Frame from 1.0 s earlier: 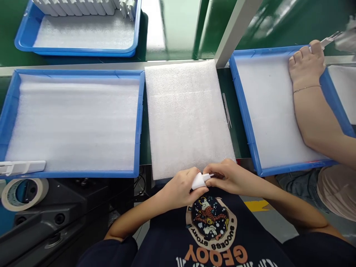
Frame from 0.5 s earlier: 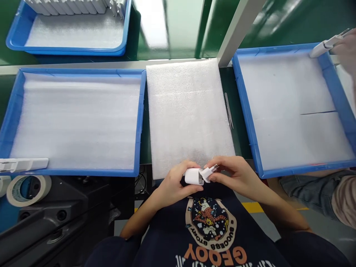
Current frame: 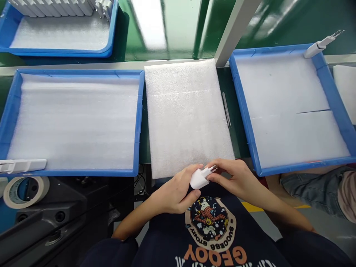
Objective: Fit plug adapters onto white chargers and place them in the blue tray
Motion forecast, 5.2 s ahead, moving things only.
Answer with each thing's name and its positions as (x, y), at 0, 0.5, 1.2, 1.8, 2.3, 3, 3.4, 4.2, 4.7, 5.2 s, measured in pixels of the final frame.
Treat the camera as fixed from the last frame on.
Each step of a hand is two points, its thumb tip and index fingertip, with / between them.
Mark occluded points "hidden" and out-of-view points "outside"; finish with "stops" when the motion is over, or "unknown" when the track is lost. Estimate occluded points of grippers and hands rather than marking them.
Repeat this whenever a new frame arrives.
white charger with plug adapter: (200, 178) (205, 185) (207, 174) (210, 179) (213, 179) (200, 159) (197, 164) (196, 166) (198, 173) (200, 176)
left hand: (198, 193)/(204, 167) (214, 208)/(205, 176) (209, 180)/(207, 170) (208, 184)/(207, 174) (212, 184)/(210, 174) (193, 167)/(195, 154) (203, 171)/(202, 152) (199, 176)/(199, 160) (204, 184)/(204, 167) (206, 187)/(207, 170)
right hand: (207, 176)/(206, 174) (206, 177)/(205, 175) (203, 190)/(212, 170) (215, 214)/(212, 174) (224, 184)/(212, 174) (203, 166)/(209, 158) (203, 170)/(204, 160) (218, 166)/(211, 164) (214, 169)/(206, 167) (214, 172)/(206, 169)

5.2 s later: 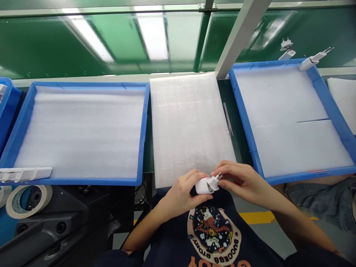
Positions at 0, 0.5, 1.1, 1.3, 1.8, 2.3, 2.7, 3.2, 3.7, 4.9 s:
white charger with plug adapter: (205, 185) (205, 188) (200, 177) (204, 179) (203, 181) (203, 170) (206, 155) (107, 166) (60, 180) (50, 179)
white charger with plug adapter: (287, 51) (287, 51) (287, 51) (287, 51) (287, 51) (287, 51) (287, 51) (287, 51) (287, 51) (175, 46)
left hand: (212, 198)/(212, 179) (213, 198)/(211, 184) (203, 190)/(205, 169) (202, 192)/(207, 170) (205, 189)/(199, 178) (203, 180)/(200, 170) (209, 183)/(200, 161) (106, 174)/(94, 174) (58, 186)/(38, 189) (185, 63)/(179, 60)
right hand: (220, 182)/(212, 178) (218, 189)/(211, 187) (207, 177)/(201, 169) (209, 171)/(205, 155) (196, 205)/(205, 179) (202, 185)/(204, 166) (201, 170)/(206, 155) (193, 168)/(190, 161) (192, 167)/(189, 164) unknown

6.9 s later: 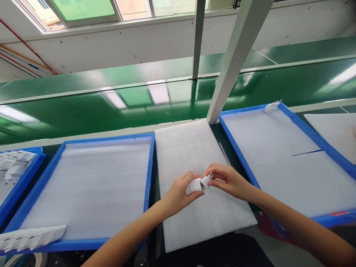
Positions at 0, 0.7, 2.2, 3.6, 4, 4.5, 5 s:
white charger with plug adapter: (196, 185) (199, 184) (203, 184) (203, 190) (202, 187) (203, 187) (197, 178)
left hand: (204, 193)/(204, 181) (202, 190)/(200, 185) (206, 196)/(199, 184) (206, 201)/(204, 187) (205, 198)/(199, 189) (204, 196)/(199, 190) (203, 189)/(200, 178)
right hand: (208, 182)/(205, 181) (204, 184)/(203, 185) (206, 193)/(206, 186) (204, 197)/(211, 191) (203, 194)/(207, 189) (203, 192)/(205, 188) (203, 194)/(202, 184)

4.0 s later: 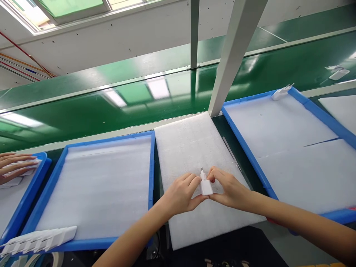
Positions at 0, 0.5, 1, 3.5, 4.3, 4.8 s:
white charger with plug adapter: (206, 186) (207, 186) (200, 175) (87, 238) (85, 242) (82, 234)
left hand: (209, 197)/(203, 188) (209, 194)/(203, 188) (207, 188)/(204, 176) (86, 248)/(72, 254) (79, 257)/outside (154, 182)/(148, 180)

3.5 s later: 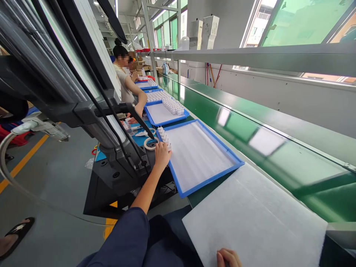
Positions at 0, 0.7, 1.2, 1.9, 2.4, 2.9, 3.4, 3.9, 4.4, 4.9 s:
white charger with plug adapter: hidden hidden hidden hidden hidden hidden hidden hidden (311, 161) (298, 216)
left hand: (170, 150)/(168, 146) (169, 150)/(166, 142) (228, 173)/(227, 168) (244, 172)/(245, 170) (245, 171)/(246, 169) (242, 169)/(247, 169) (246, 168)/(247, 165) (247, 166)/(248, 164) (251, 167)/(254, 163) (279, 220)/(279, 219)

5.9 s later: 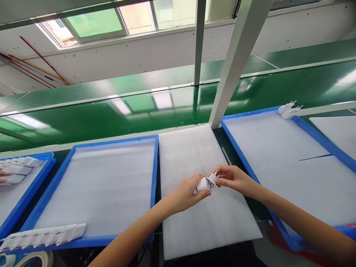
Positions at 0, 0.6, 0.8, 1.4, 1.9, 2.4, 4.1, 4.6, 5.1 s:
white charger with plug adapter: (204, 185) (206, 186) (206, 185) (206, 181) (210, 184) (207, 182) (92, 237) (86, 243) (77, 250)
left hand: (210, 193)/(206, 188) (210, 192)/(206, 190) (210, 192)/(206, 190) (208, 192)/(204, 180) stops
right hand: (216, 181)/(213, 181) (213, 187)/(210, 186) (211, 186)/(208, 185) (213, 186)/(210, 179) (212, 194)/(213, 183) (209, 191)/(210, 181) (99, 240)/(99, 231) (86, 259)/(89, 236) (186, 183)/(185, 186)

